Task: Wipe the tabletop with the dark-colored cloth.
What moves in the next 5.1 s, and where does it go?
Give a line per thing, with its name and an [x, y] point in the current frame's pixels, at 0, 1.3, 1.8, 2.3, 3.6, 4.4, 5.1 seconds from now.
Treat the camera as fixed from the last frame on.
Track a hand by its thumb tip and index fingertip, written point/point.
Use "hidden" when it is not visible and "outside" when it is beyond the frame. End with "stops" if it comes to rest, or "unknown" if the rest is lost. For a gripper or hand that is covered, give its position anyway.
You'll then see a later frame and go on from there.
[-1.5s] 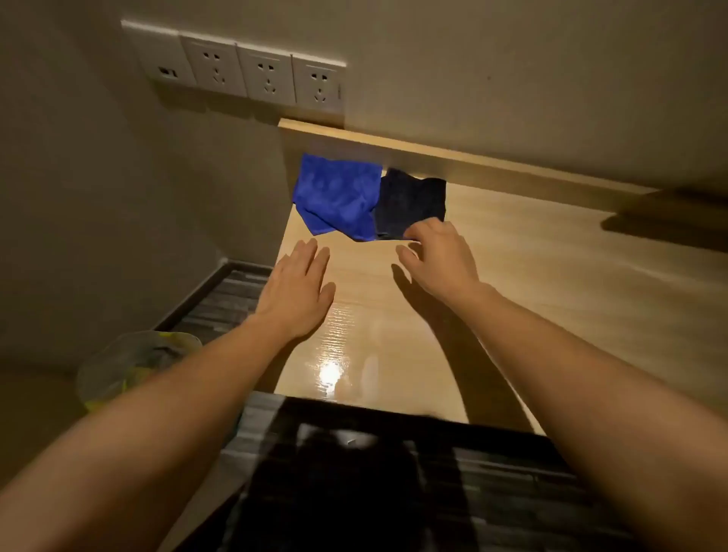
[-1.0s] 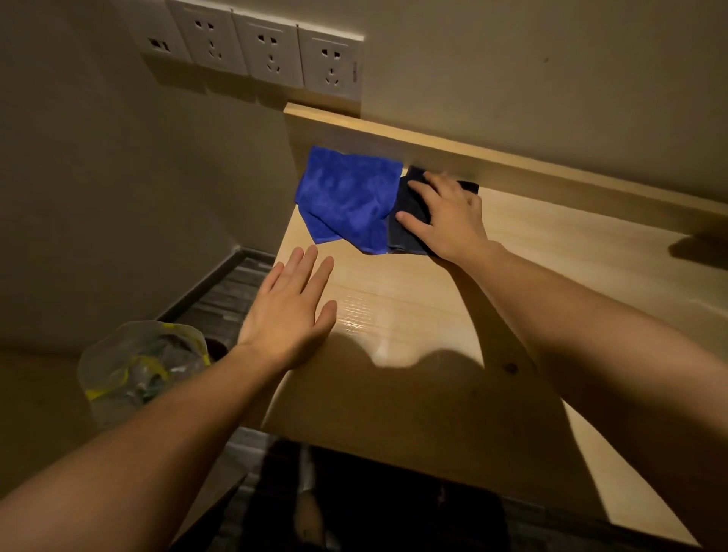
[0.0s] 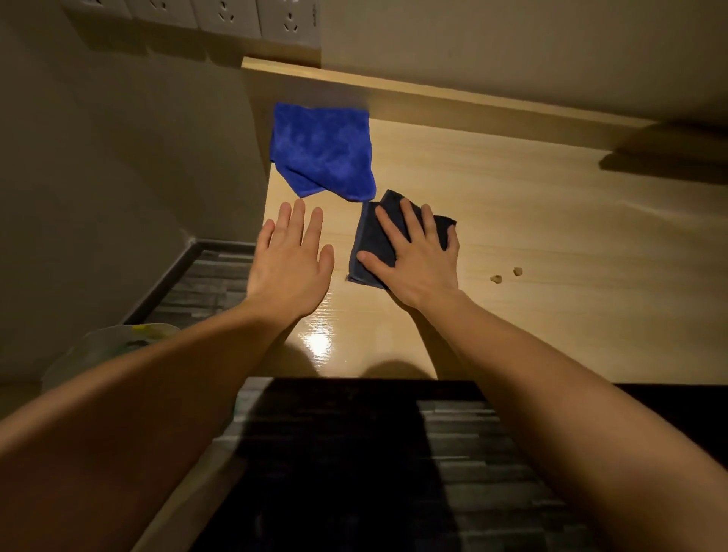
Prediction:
dark navy cloth: [399, 242] [384, 401] [471, 222] [442, 159] [451, 316] [478, 396] [496, 161]
left hand: [325, 241]/[311, 205] [375, 261]/[367, 228] [391, 260]/[373, 220] [393, 257]/[371, 221] [392, 261]/[374, 221] [408, 254]/[391, 216] [440, 252]/[423, 214]
right hand: [364, 249]/[383, 206] [380, 382]/[368, 369] [461, 200]/[459, 219] [420, 162]/[420, 139] [424, 319]/[420, 281] [463, 370]/[456, 403] [490, 136]/[475, 154]

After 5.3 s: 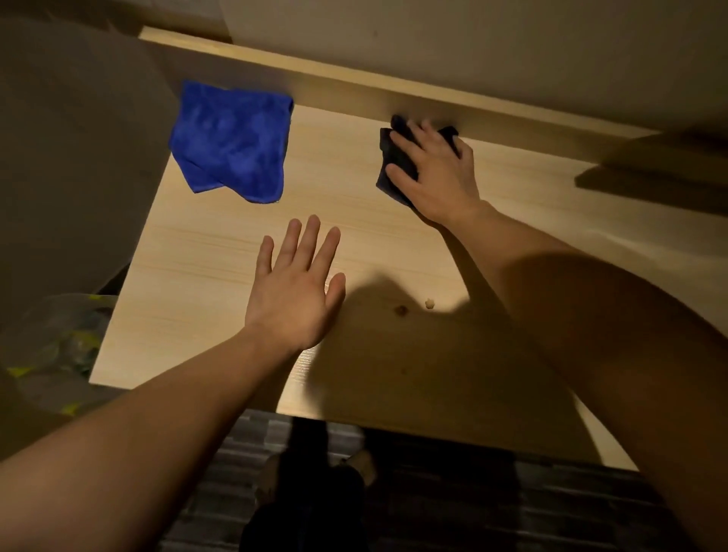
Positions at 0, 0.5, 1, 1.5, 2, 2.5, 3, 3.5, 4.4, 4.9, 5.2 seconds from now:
dark navy cloth: [414, 163] [412, 227] [398, 338] [389, 410] [502, 346] [501, 181] [497, 192] [489, 296] [485, 449] [578, 261] [558, 192]
left hand: [338, 270]/[330, 225] [338, 269]/[329, 223] [336, 271]/[327, 225] [338, 275]/[330, 228] [421, 288]/[415, 241] [425, 283]/[414, 236] [424, 283]/[414, 236] [427, 285]/[415, 237] [493, 303]/[485, 254] [504, 297]/[488, 248] [498, 295]/[486, 247]
right hand: [394, 164]/[396, 140] [389, 241]/[384, 205] [380, 351]/[377, 306] [377, 418]/[372, 376] [505, 313]/[490, 336] [491, 173]/[480, 156] [472, 202]/[472, 166] [466, 308]/[469, 261] [483, 463]/[464, 428] [577, 248]/[559, 230] [544, 189]/[532, 167]

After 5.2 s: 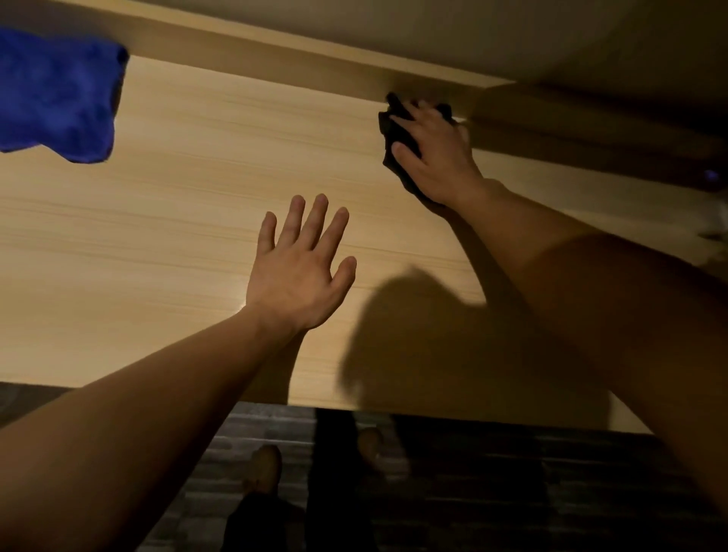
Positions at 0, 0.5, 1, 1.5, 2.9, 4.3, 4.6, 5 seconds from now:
dark navy cloth: [415, 146] [412, 167] [412, 272] [406, 354] [460, 154] [388, 330] [283, 287] [176, 224]
left hand: [348, 253]/[338, 204] [350, 253]/[339, 203] [351, 254]/[339, 206] [350, 256]/[341, 208] [396, 265]/[382, 215] [391, 321]/[416, 317] [281, 276]/[300, 245] [113, 185]/[144, 165]
right hand: [396, 141]/[391, 121] [389, 186]/[387, 144] [391, 296]/[390, 248] [391, 377]/[389, 331] [444, 172]/[442, 133] [376, 370]/[378, 297] [272, 303]/[299, 176] [186, 193]/[179, 193]

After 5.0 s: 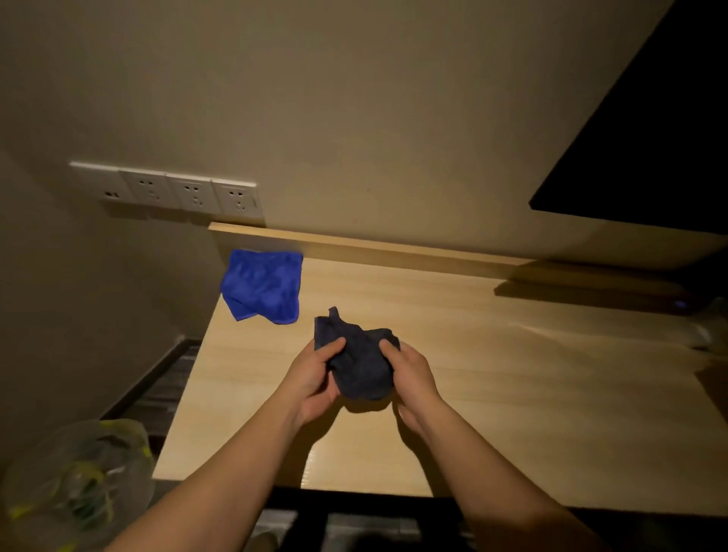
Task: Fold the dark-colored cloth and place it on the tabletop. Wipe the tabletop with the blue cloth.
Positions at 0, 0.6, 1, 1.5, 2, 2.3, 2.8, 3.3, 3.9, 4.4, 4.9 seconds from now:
dark navy cloth: [358, 361] [327, 284] stops
bright blue cloth: [263, 285] [262, 284] [264, 284] [255, 302] [235, 377] [227, 414] [269, 430] [313, 337] [309, 375] [308, 439] [364, 345]
left hand: [348, 342]/[350, 328] [278, 276]/[268, 261] [290, 283]/[278, 253] [286, 314]/[277, 273] [267, 393]/[258, 343] [249, 423]/[246, 377] [266, 432]/[272, 401] [341, 347]/[336, 314] [340, 386]/[332, 346] [332, 457]/[325, 414] [382, 344]/[382, 328]
right hand: [381, 343]/[371, 343] [355, 294]/[372, 284] [326, 375]/[359, 341] [330, 374]/[360, 340] [329, 377]/[358, 343] [328, 379]/[358, 344] [356, 383]/[376, 350] [396, 400]/[415, 363] [396, 400]/[416, 363] [396, 401]/[416, 364] [424, 394]/[439, 359]

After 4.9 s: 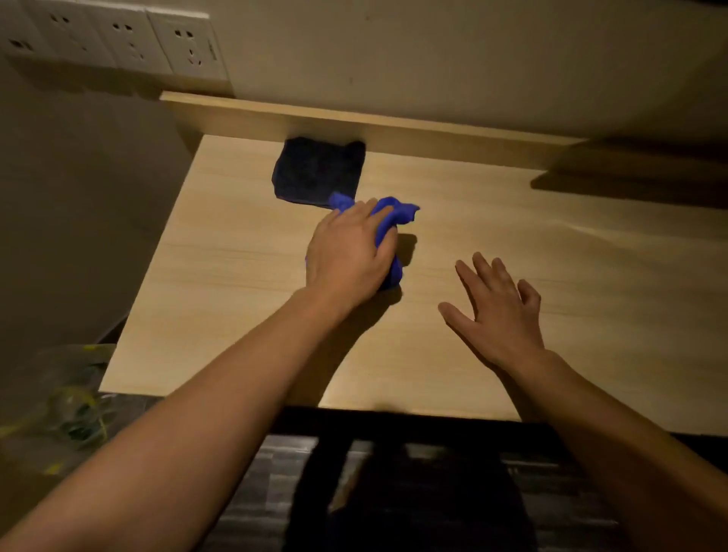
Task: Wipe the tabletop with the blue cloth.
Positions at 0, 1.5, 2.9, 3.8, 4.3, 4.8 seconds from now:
bright blue cloth: [366, 239] [409, 216] [449, 307] [456, 213] [467, 302] [474, 361]
left hand: [389, 228]/[389, 212] [295, 229]/[276, 198] [392, 272]/[376, 230] stops
right hand: [442, 299]/[461, 259] [360, 211]/[384, 176] [450, 271]/[448, 262] [414, 205]/[426, 174] [421, 293]/[435, 253] [431, 349]/[440, 309]

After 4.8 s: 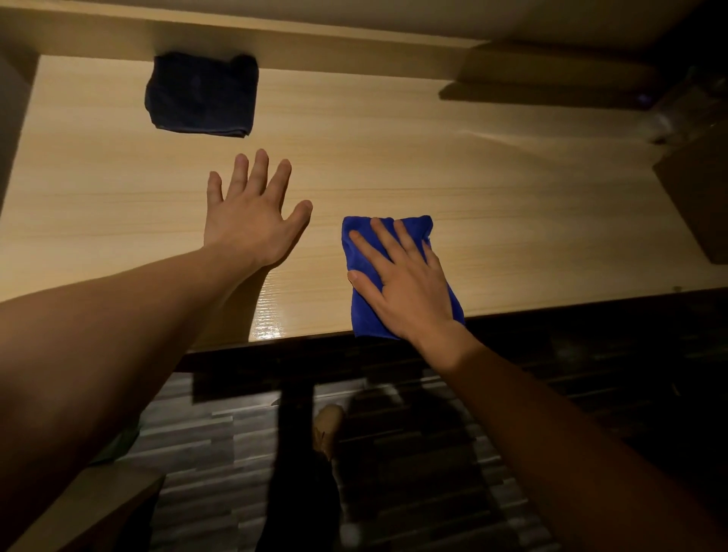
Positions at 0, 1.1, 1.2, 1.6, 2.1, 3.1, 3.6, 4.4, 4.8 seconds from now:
bright blue cloth: [397, 274] [435, 110] [436, 110] [442, 127] [461, 200] [509, 212] [474, 122] [498, 174] [518, 230]
left hand: [308, 196]/[282, 155] [390, 179]/[361, 141] [390, 179]/[362, 144] [392, 172]/[362, 134] [394, 173]/[361, 137] [451, 187]/[400, 153] stops
right hand: [354, 269]/[359, 229] [409, 93]/[412, 75] [407, 107]/[411, 80] [406, 129]/[408, 93] [423, 202]/[425, 161] [501, 193]/[488, 171] [448, 115]/[446, 90] [463, 171]/[462, 136] [483, 225]/[482, 186]

